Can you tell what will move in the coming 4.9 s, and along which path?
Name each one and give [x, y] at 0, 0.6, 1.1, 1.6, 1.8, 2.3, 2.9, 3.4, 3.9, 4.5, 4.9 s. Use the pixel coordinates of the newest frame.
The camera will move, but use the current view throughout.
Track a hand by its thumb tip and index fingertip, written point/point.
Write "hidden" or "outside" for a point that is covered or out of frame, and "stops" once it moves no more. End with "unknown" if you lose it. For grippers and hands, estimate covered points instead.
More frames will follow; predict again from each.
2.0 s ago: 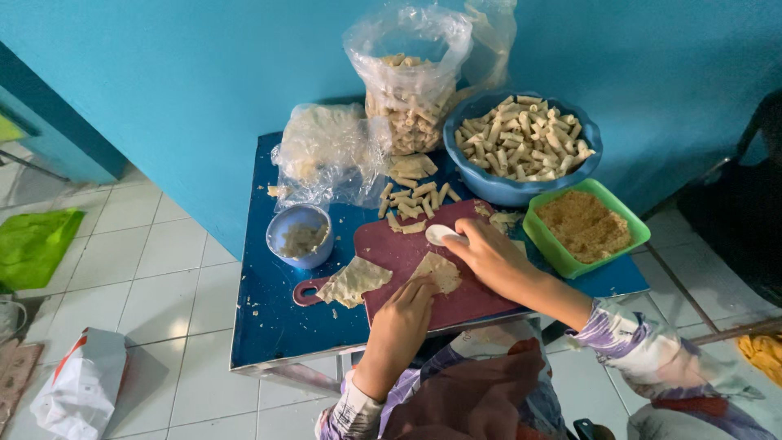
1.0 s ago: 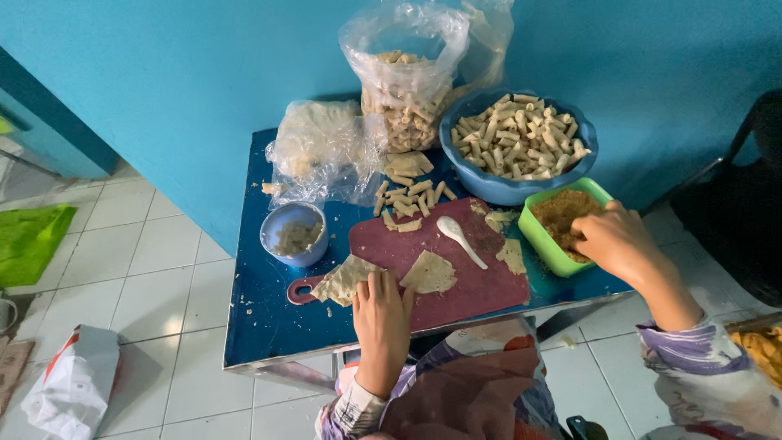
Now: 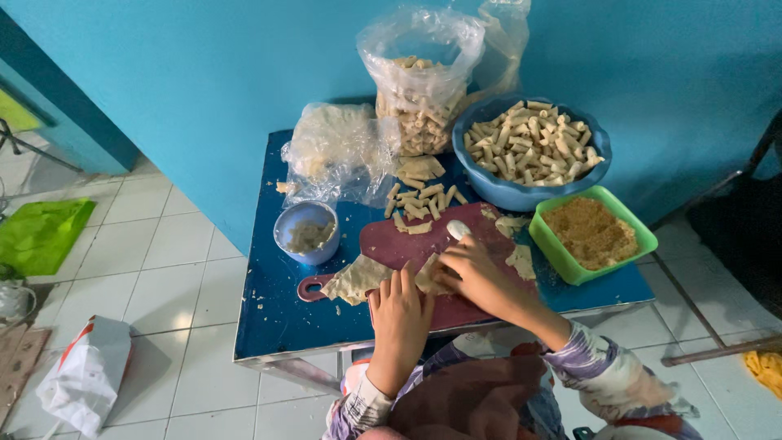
left hand: [432, 290]/[409, 262] [435, 290]/[418, 276] [437, 290]/[428, 278] [434, 290]/[439, 283] [432, 284]/[426, 279] [433, 298]/[433, 283] [428, 282]/[426, 276] [431, 274]/[427, 271] [436, 281]/[432, 272] [430, 283]/[431, 275] [427, 284]/[427, 278]
right hand: [437, 278]/[438, 269] [441, 279]/[439, 269] [461, 273]/[467, 261] [452, 266]/[452, 262] [452, 274]/[447, 268] [449, 287]/[446, 276] [446, 286]/[445, 275] [448, 277]/[449, 268] [446, 285]/[442, 273] stops

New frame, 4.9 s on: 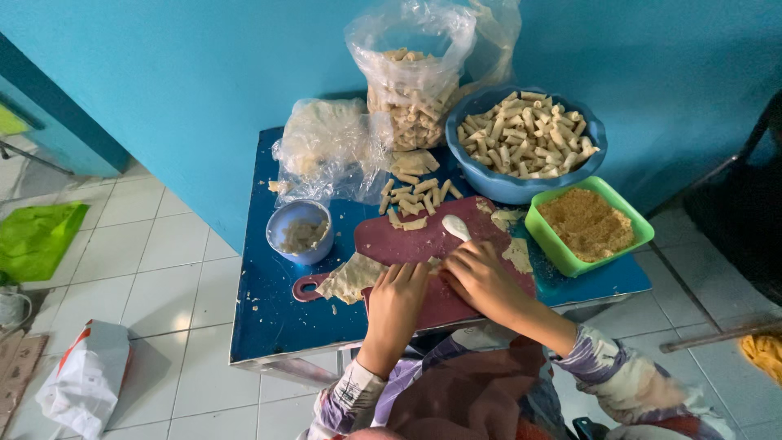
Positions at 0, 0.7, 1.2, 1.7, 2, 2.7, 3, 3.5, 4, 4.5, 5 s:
white plastic spoon: [462, 233] [462, 233] [462, 233] [462, 233] [462, 233] [464, 225] [456, 222] [403, 248] [407, 261] [409, 270] [411, 278]
small blue cup of paste: [301, 231] [301, 231] [301, 231] [301, 231] [301, 231] [301, 231] [302, 230] [377, 245] [392, 249] [395, 251] [390, 245]
thin pastry wrapper: [434, 265] [426, 259] [426, 258] [440, 260] [441, 218] stops
thin pastry wrapper: [352, 275] [352, 275] [364, 272] [369, 272] [386, 269] [422, 278] stops
left hand: [424, 280]/[424, 273] [410, 278]/[407, 246] [347, 280]/[343, 265] [353, 278]/[356, 257] [378, 263]/[372, 263] [357, 256]/[311, 225] [339, 244]/[257, 219] [389, 271]/[351, 235] [391, 285]/[391, 252] [392, 282]/[399, 261] [387, 285]/[391, 263]
right hand: [446, 279]/[442, 266] [441, 269]/[435, 253] [438, 265]/[431, 251] [448, 256]/[444, 249] [462, 218]/[462, 207] [476, 238]/[473, 224] [473, 236]/[465, 219] [437, 263]/[413, 243] [430, 267]/[411, 241] [419, 275]/[410, 267] [420, 273]/[408, 279]

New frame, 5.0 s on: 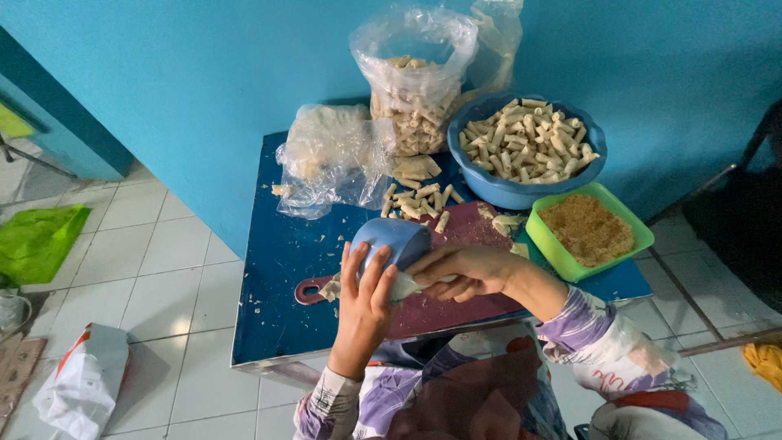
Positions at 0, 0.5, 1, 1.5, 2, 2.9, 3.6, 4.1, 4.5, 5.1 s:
white plastic spoon: [413, 281] [447, 250] [453, 250] [450, 248] [471, 237] stops
small blue cup of paste: [392, 249] [352, 248] [302, 233] stops
thin pastry wrapper: [407, 286] [407, 286] [407, 286] [440, 274] [436, 275] [438, 279] [426, 281] [427, 280] [437, 278] [433, 274]
left hand: [389, 289]/[393, 267] [369, 273]/[324, 241] [334, 246]/[254, 227] [418, 291]/[421, 275] [412, 281]/[402, 275] [412, 279]/[401, 267] [410, 284]/[398, 273] [413, 293]/[398, 290] [418, 282]/[410, 284] [430, 289]/[431, 276]
right hand: [422, 277]/[409, 283] [463, 253]/[446, 256] [473, 263]/[442, 257] [463, 266]/[446, 252] [493, 262]/[480, 248] [567, 229]/[566, 227] [432, 280]/[434, 273] [444, 283]/[442, 272] [460, 281]/[467, 272] [444, 281]/[446, 267]

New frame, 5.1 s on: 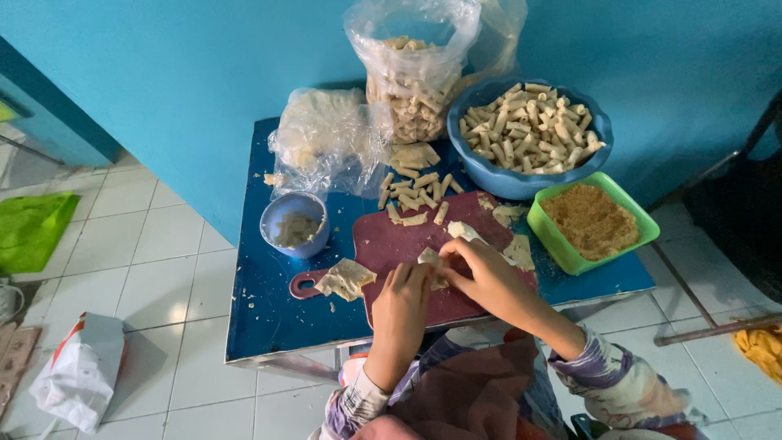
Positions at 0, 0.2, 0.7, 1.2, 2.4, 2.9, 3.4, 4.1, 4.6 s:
white plastic spoon: [473, 237] [473, 237] [473, 237] [473, 237] [473, 237] [473, 237] [466, 238] [459, 239] [441, 259]
thin pastry wrapper: [431, 265] [431, 267] [430, 267] [428, 264] [428, 257] [423, 253] [429, 188] stops
thin pastry wrapper: [346, 279] [346, 279] [346, 279] [346, 279] [346, 279] [346, 279] [358, 275] [428, 278] [430, 282]
left hand: [428, 280]/[429, 268] [428, 277]/[420, 271] [422, 288]/[422, 278] [425, 272]/[416, 268] [419, 272]/[421, 261] [416, 257]/[415, 225] [347, 275]/[342, 269] [412, 279]/[406, 261] [411, 282]/[411, 280]
right hand: [442, 272]/[444, 258] [443, 278]/[437, 265] [441, 296]/[435, 275] [437, 271]/[438, 266] [441, 268]/[435, 255] [442, 260]/[428, 235] [434, 210]/[432, 187] [470, 252]/[465, 233] [457, 274]/[428, 259]

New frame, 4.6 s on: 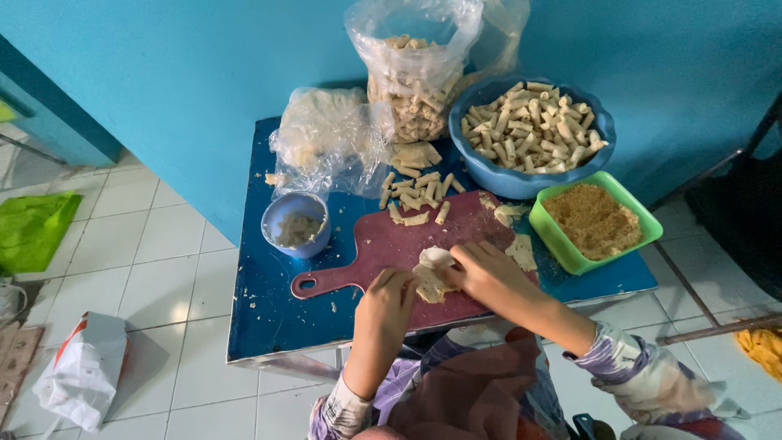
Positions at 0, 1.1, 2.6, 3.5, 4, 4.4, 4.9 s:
white plastic spoon: [442, 259] [448, 241] [461, 244] stops
left hand: [413, 282]/[412, 280] [416, 283]/[413, 278] [414, 282]/[403, 275] [425, 287]/[407, 261] [433, 284]/[431, 278] [436, 286]/[433, 278] [436, 290]/[423, 273]
right hand: [459, 274]/[430, 259] [458, 258]/[450, 241] [562, 218]/[563, 216] [448, 278]/[453, 264] [448, 282]/[454, 266] [449, 275]/[449, 258] [447, 284]/[445, 273]

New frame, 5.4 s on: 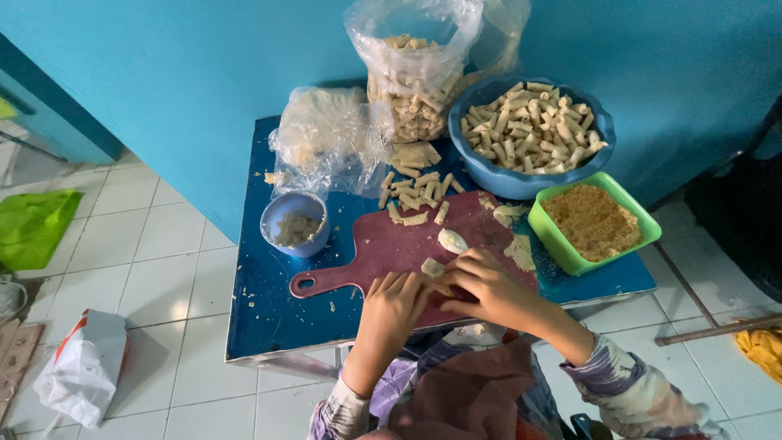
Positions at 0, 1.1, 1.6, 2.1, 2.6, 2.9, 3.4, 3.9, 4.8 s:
thin pastry wrapper: [434, 274] [431, 269] [430, 269] [429, 267] [427, 267] [422, 258] [447, 201] hidden hidden
left hand: [428, 290]/[422, 284] [423, 279]/[422, 274] [426, 283]/[421, 261] [422, 279]/[420, 270] [418, 283]/[419, 252] [410, 279]/[411, 245] [406, 252]/[388, 207] [418, 236]/[380, 183] [410, 229]/[384, 188]
right hand: [447, 302]/[445, 285] [443, 281]/[442, 271] [447, 280]/[436, 263] [448, 277]/[437, 259] [447, 278]/[437, 261] [434, 266]/[430, 249] [450, 209]/[456, 205] [445, 229]/[451, 172] [433, 228]/[405, 182]

